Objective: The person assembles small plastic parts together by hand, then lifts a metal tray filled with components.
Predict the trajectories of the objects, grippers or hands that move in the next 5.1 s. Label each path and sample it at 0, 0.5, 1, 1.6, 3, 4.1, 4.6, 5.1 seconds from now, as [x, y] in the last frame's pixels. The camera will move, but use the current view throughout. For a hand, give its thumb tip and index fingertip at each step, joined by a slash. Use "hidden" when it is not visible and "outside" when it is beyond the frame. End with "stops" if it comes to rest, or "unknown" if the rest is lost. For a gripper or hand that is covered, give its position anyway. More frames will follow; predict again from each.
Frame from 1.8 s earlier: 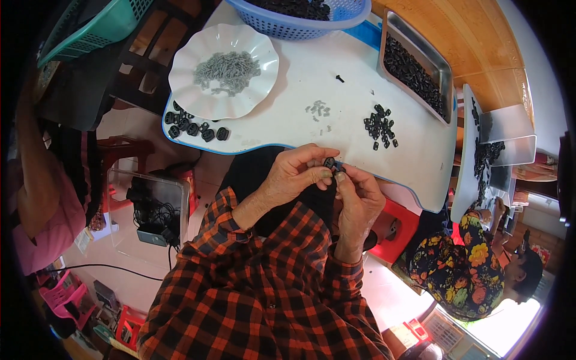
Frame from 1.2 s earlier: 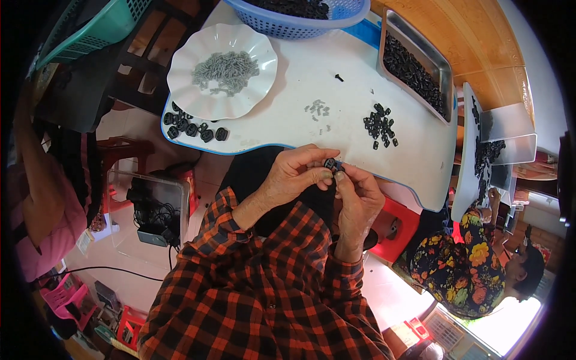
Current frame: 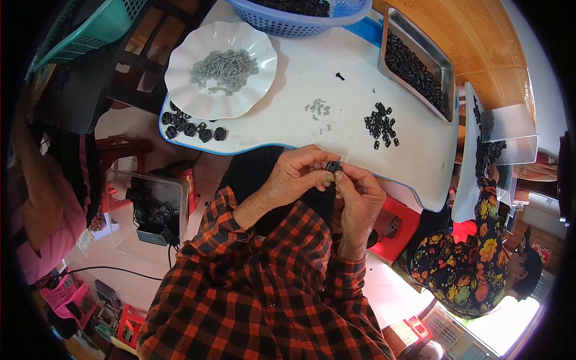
small black plastic assembly: [333, 167] [332, 170] [333, 173] [335, 181] [341, 196] [341, 188] [293, 6] hidden
left hand: [330, 176]/[337, 160] [330, 180]/[339, 162] [330, 182]/[337, 166] [331, 188]/[340, 176] [339, 207]/[348, 189] [338, 196]/[352, 180] [301, 12]/outside [327, 95]/[328, 85]
right hand: [340, 174]/[343, 165] [341, 176]/[341, 169] [340, 177]/[340, 173] [340, 186]/[343, 180] [353, 198]/[347, 195] [347, 195]/[342, 195] [344, 191]/[341, 189] [371, 176]/[363, 173]

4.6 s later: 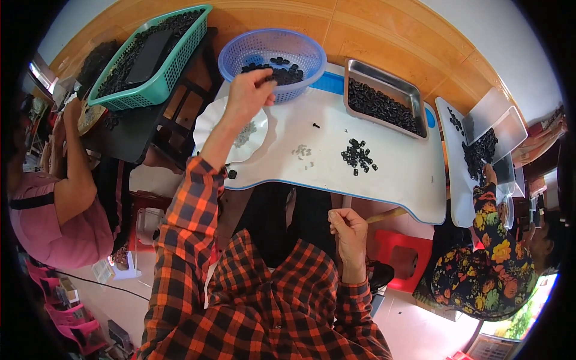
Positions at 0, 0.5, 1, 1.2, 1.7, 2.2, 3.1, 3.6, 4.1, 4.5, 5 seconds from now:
left hand: [275, 84]/[272, 73] [302, 138]/[303, 132] [345, 179]/[346, 152] [350, 181]/[350, 148] [354, 177]/[350, 136] [365, 176]/[360, 139] [359, 141]/[354, 129] [353, 148]/[358, 139] [352, 115]/[346, 118] [348, 116]/[341, 119] [347, 119]/[342, 119]
right hand: [333, 214]/[331, 213] [354, 198]/[349, 198] [370, 157]/[382, 149] [362, 154]/[363, 145] [355, 148]/[353, 141] [398, 129]/[389, 134] [389, 127]/[387, 125] [387, 129]/[387, 123] [387, 132]/[386, 127] [404, 137]/[398, 147] [410, 119]/[421, 119]

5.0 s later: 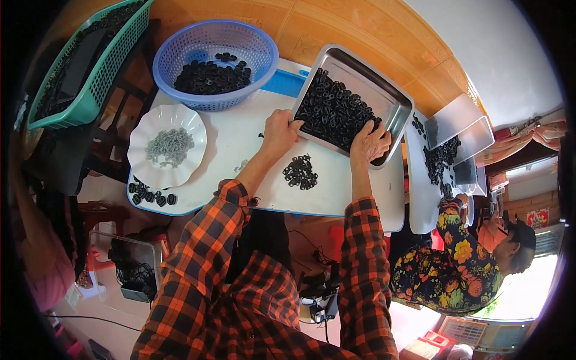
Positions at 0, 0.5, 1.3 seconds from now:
right hand: [370, 123]/[382, 123] [371, 123]/[380, 124] [351, 117]/[362, 121]

